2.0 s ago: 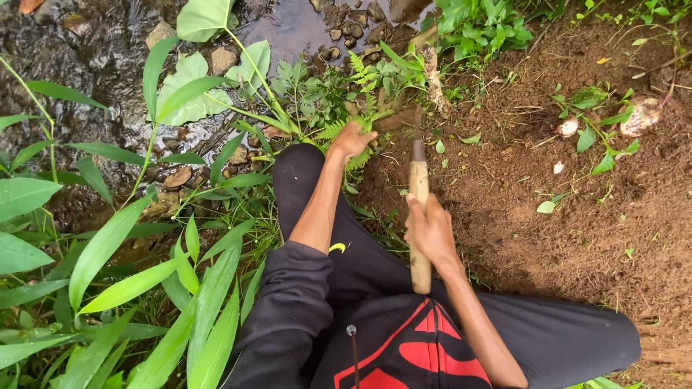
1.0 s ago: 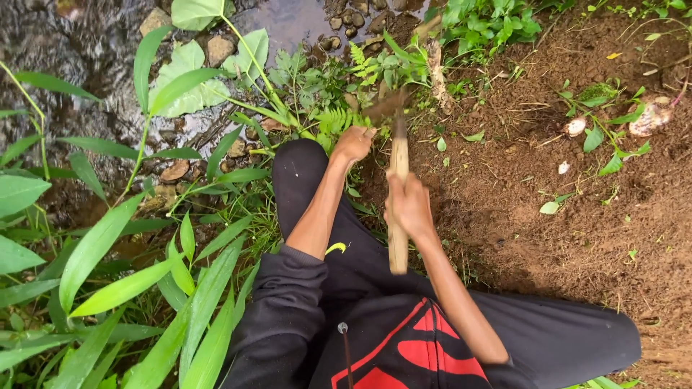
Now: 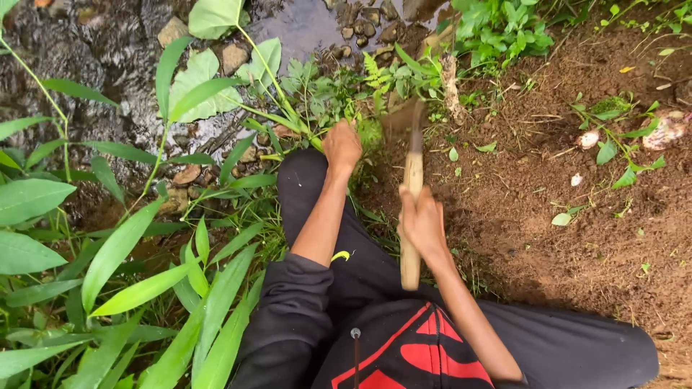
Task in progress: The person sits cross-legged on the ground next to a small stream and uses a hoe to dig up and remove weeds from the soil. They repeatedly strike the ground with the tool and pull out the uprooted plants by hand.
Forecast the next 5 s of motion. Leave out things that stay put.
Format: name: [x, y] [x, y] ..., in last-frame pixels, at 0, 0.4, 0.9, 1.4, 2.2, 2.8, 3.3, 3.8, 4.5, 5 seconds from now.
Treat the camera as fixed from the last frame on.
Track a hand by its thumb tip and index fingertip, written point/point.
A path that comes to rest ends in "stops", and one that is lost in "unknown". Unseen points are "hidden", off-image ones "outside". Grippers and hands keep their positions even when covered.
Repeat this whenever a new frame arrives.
hand hoe with wooden handle: [413, 171] [433, 161] [437, 169] [450, 200] [438, 200] [413, 155] [412, 155] [427, 166] [486, 210] [495, 210]
clump of fern fronds: [362, 133] [330, 138] [350, 139] stops
left hand: [353, 128]/[348, 128] [377, 115]/[363, 99] [425, 105]/[421, 83] [483, 63]/[482, 57] [404, 101]/[409, 91] [377, 134]/[374, 146] [380, 134]/[380, 140] [379, 141]/[381, 143] [383, 132]/[366, 123] [416, 129]/[420, 122]
right hand: [404, 189]/[403, 200] [421, 181]/[424, 188] [428, 191]/[429, 195] [438, 219]/[439, 217] [427, 219]/[424, 225] [409, 169]/[406, 182] [410, 172]/[407, 184] [419, 187]/[416, 193] [473, 229]/[465, 230] [490, 235]/[479, 229]

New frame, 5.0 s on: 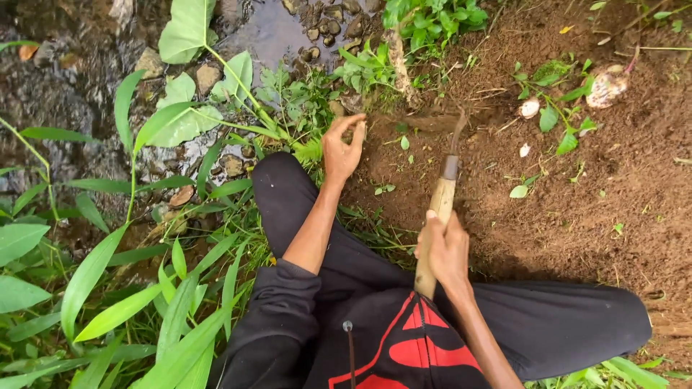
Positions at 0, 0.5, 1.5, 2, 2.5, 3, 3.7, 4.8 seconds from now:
hand hoe with wooden handle: [443, 194] [483, 188] [487, 200] [490, 203] [488, 199] [471, 202] [466, 138] [501, 156]
left hand: [362, 125]/[365, 117] [395, 134]/[396, 130] [382, 123]/[384, 121] [384, 128]/[386, 127] [389, 127]/[387, 126] [398, 120]/[397, 114] [351, 101]/[350, 93] [375, 85]/[383, 74]
right hand: [439, 219]/[432, 215] [480, 216]/[467, 210] [470, 221]/[460, 230] [473, 222]/[464, 229] [469, 221]/[461, 216] [462, 225]/[458, 227] [458, 159]/[443, 163] [486, 176]/[468, 175]

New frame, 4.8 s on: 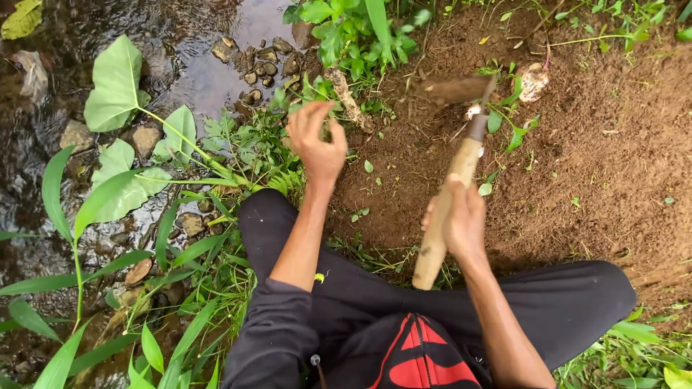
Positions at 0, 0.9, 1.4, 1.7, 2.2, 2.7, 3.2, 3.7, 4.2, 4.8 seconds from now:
hand hoe with wooden handle: [465, 161] [543, 183] [440, 155] [458, 153] [417, 144] [419, 144] [417, 152] [421, 152] [409, 153] [451, 142]
left hand: [329, 117]/[335, 105] [421, 135]/[428, 131] [379, 137]/[391, 127] [324, 126]/[328, 113] [344, 120]/[343, 103] [349, 121]/[347, 109] [349, 121]/[347, 111] stops
right hand: [456, 182]/[439, 185] [535, 208]/[509, 211] [437, 174]/[426, 187] [449, 175]/[434, 172] [412, 163]/[398, 170] [412, 165]/[399, 168] [413, 169]/[398, 174] [412, 172]/[403, 177] [405, 175]/[392, 182] [438, 172]/[421, 169]

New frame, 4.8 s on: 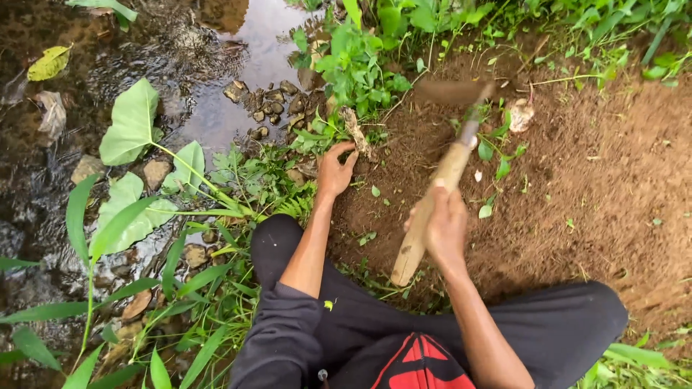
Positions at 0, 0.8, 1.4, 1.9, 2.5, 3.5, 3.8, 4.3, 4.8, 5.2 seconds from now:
hand hoe with wooden handle: [453, 163] [473, 171] [452, 170] [434, 172] [448, 154] [422, 136] [423, 123] [426, 116] [423, 125] [424, 131]
leafy green weed bunch: [362, 73] [362, 73] [359, 78] [347, 79] [353, 71] [349, 62] [345, 70] [352, 61] [337, 76] [336, 70]
left hand: [353, 152]/[353, 146] [391, 124]/[381, 125] [380, 114]/[375, 120] [339, 132]/[347, 147] [338, 153]/[341, 154] [378, 120]/[378, 102] [375, 121]/[373, 111] [378, 122]/[377, 102] [351, 134]/[350, 139] [356, 122]/[357, 123]
right hand: [443, 190]/[427, 188] [470, 192]/[453, 199] [447, 190]/[434, 200] [420, 197]/[422, 201] [424, 184]/[426, 185] [412, 163]/[412, 172] [416, 135]/[419, 146] [416, 117]/[422, 130] [414, 131]/[419, 139] [416, 136]/[421, 147]

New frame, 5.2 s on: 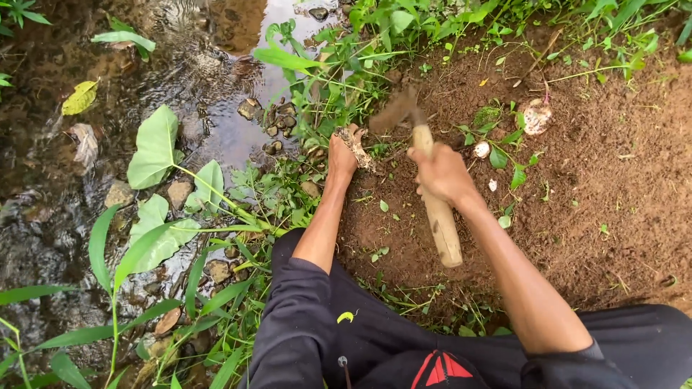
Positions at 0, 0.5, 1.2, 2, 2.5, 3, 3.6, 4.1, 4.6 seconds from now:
hand hoe with wooden handle: [425, 144] [429, 139] [421, 172] [424, 173] [434, 169] [405, 185] [422, 185] [443, 161] [468, 164]
leafy green weed bunch: [337, 84] [333, 95] [328, 109] [319, 116] [316, 117] [321, 114] [316, 120] [317, 111] [339, 101]
left hand: [359, 135]/[362, 135] [351, 160]/[344, 148] [355, 168]/[357, 163] [356, 169]/[355, 164] [349, 169]/[346, 162] [353, 169]/[349, 163] [348, 171]/[342, 168] [326, 169]/[319, 168] [354, 165]/[351, 152]
right hand: [416, 150]/[424, 160] [416, 151]/[426, 154] [418, 186]/[424, 188] [418, 185]/[424, 188] [424, 185]/[429, 186] [395, 194]/[409, 193] [408, 185]/[411, 197] [430, 156]/[427, 169] [459, 156]/[451, 166]

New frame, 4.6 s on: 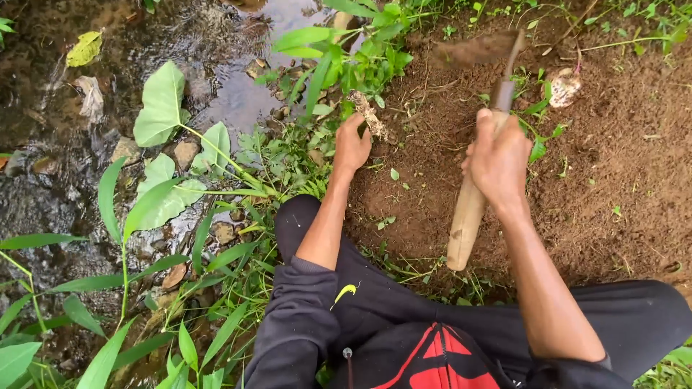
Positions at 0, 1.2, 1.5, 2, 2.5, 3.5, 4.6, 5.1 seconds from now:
hand hoe with wooden handle: [492, 130] [429, 101] [426, 97] [411, 108] [452, 94] [416, 110] [473, 97] [474, 117]
leafy green weed bunch: [357, 59] [350, 57] [355, 60] [355, 52] [363, 46] stops
left hand: [368, 130]/[366, 117] [360, 139]/[355, 133] [360, 136]/[356, 132] [351, 141]/[347, 137] [334, 140]/[323, 135] [356, 136]/[360, 129] [369, 134]/[372, 128] [362, 116]/[358, 105]
right hand: [484, 120]/[473, 131] [416, 122]/[427, 109] [414, 95]/[422, 105] [399, 104]/[414, 120] [436, 86]/[455, 114] [398, 98]/[410, 114] [468, 92]/[466, 114] [461, 118]/[467, 134]

